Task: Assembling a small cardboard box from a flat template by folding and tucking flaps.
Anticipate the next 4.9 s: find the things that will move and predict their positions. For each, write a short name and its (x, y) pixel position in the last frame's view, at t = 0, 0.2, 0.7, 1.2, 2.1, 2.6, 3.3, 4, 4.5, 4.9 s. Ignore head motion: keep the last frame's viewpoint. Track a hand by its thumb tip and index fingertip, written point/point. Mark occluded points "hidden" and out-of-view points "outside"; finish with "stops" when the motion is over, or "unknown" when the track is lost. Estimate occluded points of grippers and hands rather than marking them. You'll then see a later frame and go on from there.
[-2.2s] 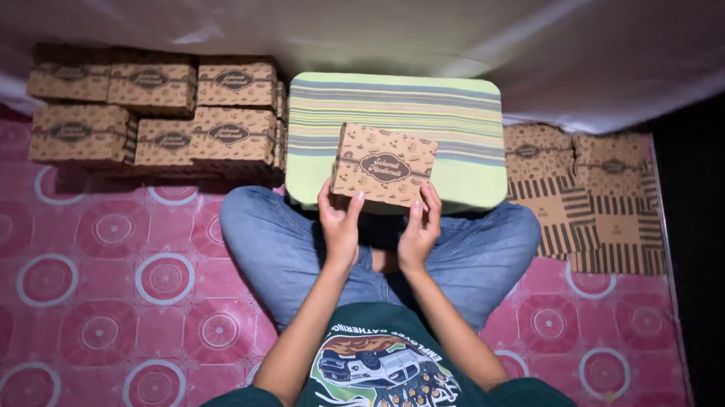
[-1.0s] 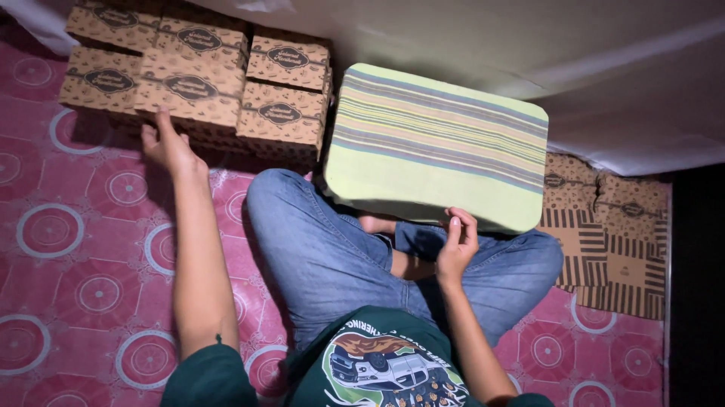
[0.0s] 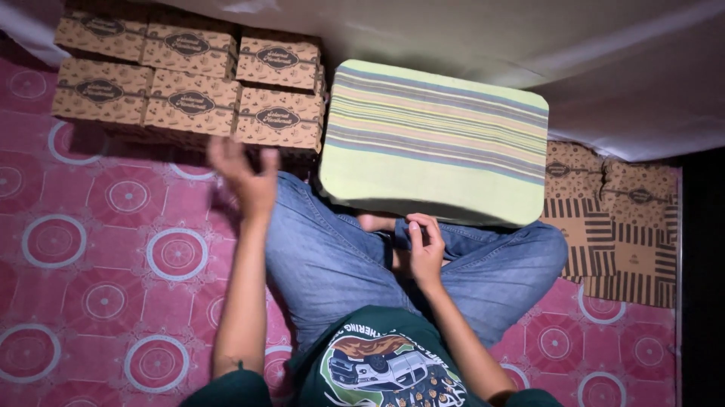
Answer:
flat printed cardboard box template: (575, 210) (575, 210) (575, 210) (575, 210) (573, 207) (691, 204) (455, 154) (429, 150) (423, 148) (417, 153)
left hand: (274, 147)/(240, 130) (324, 156)/(312, 132) (304, 150)/(297, 134) (298, 153)/(296, 129) (299, 156)/(295, 133) (298, 150)/(292, 128) (342, 136)/(369, 127) (391, 192)/(377, 158) (421, 190)/(408, 158) (360, 166)/(337, 144)
right hand: (412, 223)/(407, 221) (416, 226)/(411, 224) (554, 240)/(551, 236) (566, 262)/(578, 281) (592, 268)/(595, 269) outside (527, 214)/(523, 209) (475, 187)/(483, 164) (457, 140)/(479, 119) (469, 130)/(492, 111)

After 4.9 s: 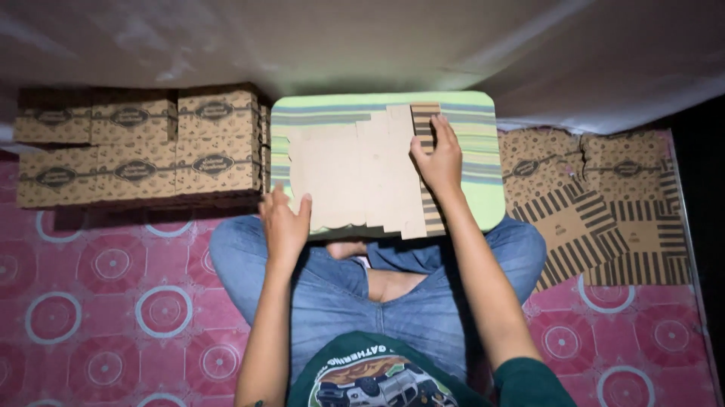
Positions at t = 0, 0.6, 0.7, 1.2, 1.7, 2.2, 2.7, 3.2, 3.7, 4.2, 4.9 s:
flat printed cardboard box template: (365, 173) (377, 169) (378, 169) (373, 168) (405, 167) (406, 170) (405, 166) (381, 165) (388, 165) stops
left hand: (310, 198)/(283, 182) (354, 167)/(315, 145) (346, 153)/(310, 132) (297, 174)/(293, 161) (411, 182)/(389, 157) (433, 187)/(398, 145) (420, 216)/(425, 161) (294, 224)/(292, 200) (312, 208)/(311, 196) (314, 188)/(296, 166) (291, 187)/(294, 183)
right hand: (415, 139)/(433, 115) (450, 127)/(450, 119) (456, 127)/(454, 120) (458, 128)/(454, 120) (457, 127)/(455, 121) (459, 129)/(456, 124) (457, 129)/(454, 124) (476, 140)/(479, 122) (351, 223)/(348, 201) (327, 194)/(337, 171) (344, 197)/(345, 173)

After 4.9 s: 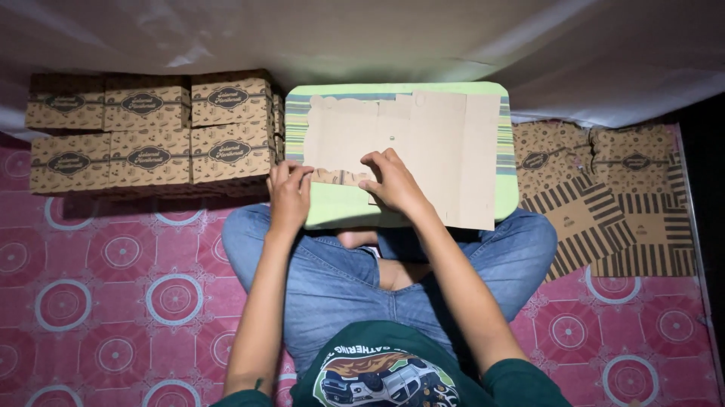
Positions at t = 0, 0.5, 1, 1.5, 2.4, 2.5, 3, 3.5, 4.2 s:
flat printed cardboard box template: (402, 154) (402, 152) (404, 145) (405, 142) (402, 140) (403, 139) (400, 139) (398, 137) (414, 160)
left hand: (308, 176)/(311, 172) (319, 178)/(313, 172) (372, 183)/(353, 180) (400, 187)/(359, 177) (402, 184)/(363, 182) (402, 183)/(363, 182) (400, 182)/(361, 181) (400, 183)/(360, 180) (435, 266)/(403, 224)
right hand: (362, 186)/(363, 162) (378, 216)/(373, 175) (396, 178)/(400, 160) (440, 207)/(439, 193) (445, 194)/(468, 157) (453, 203)/(465, 169) (469, 192)/(482, 166) (472, 193)/(504, 150) (464, 238)/(467, 234)

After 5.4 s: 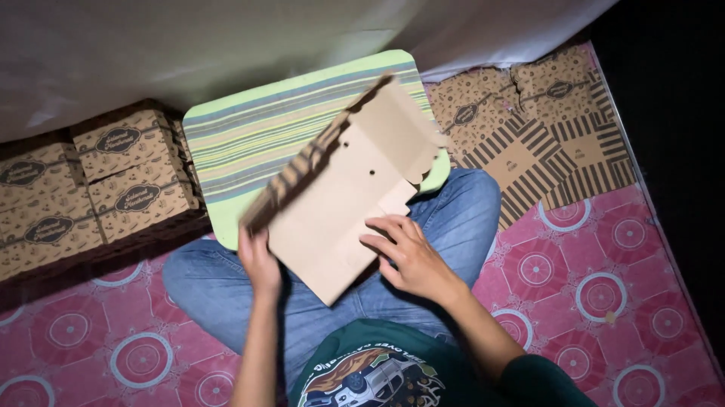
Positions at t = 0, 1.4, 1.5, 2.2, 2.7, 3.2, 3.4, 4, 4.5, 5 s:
flat printed cardboard box template: (346, 190) (345, 131) (344, 132) (346, 133) (339, 140) (322, 143) stops
left hand: (265, 230)/(253, 210) (288, 189)/(268, 175) (299, 188)/(274, 175) (280, 199)/(266, 177) (262, 201)/(248, 188) (313, 192)/(310, 180) (315, 193)/(316, 185) (339, 179)/(316, 160) stops
right hand: (380, 254)/(363, 237) (317, 178)/(319, 155) (309, 183)/(316, 160) (363, 170)/(364, 141) (377, 173)/(378, 171) (325, 186)/(335, 157) (342, 185)/(347, 152) (368, 179)/(372, 155) (392, 176)/(396, 140) (414, 166)/(423, 135)

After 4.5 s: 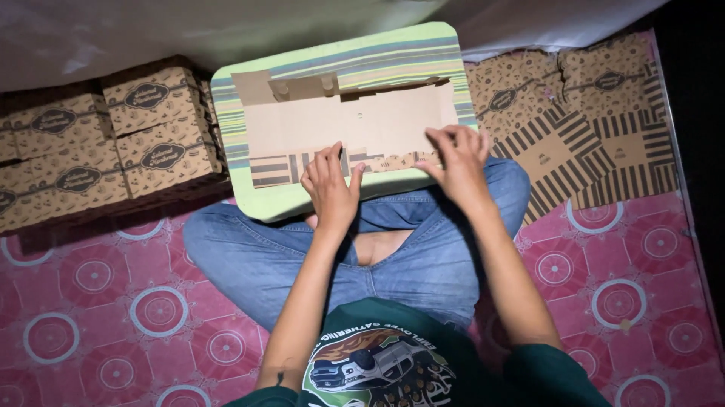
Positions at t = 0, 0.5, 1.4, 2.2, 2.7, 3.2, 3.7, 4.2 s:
left hand: (365, 165)/(341, 143) (366, 166)/(341, 144) (330, 214)/(325, 212) (332, 198)/(290, 191) (335, 217)/(332, 206) (318, 191)/(314, 191) (314, 174)/(310, 178) (304, 180)/(309, 172)
right hand: (418, 167)/(426, 131) (441, 159)/(453, 128) (454, 62)/(453, 61) (386, 116)/(388, 92) (406, 193)/(408, 186) (408, 175)/(412, 169) (403, 158)/(407, 151) (319, 201)/(320, 195)

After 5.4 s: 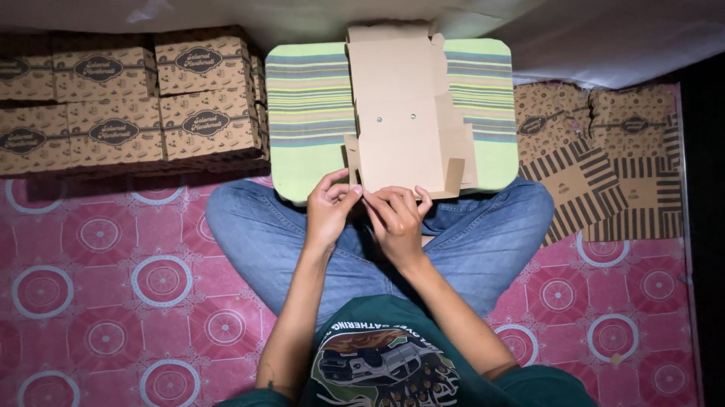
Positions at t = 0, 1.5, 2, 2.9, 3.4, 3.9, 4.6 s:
flat printed cardboard box template: (399, 122) (386, 120) (377, 118) stops
left hand: (361, 190)/(349, 170) (336, 188)/(329, 169) (416, 202)/(424, 191) (412, 199)/(412, 182) stops
right hand: (365, 199)/(363, 195) (441, 176)/(444, 165) (430, 188)/(442, 167) (414, 189)/(422, 176) stops

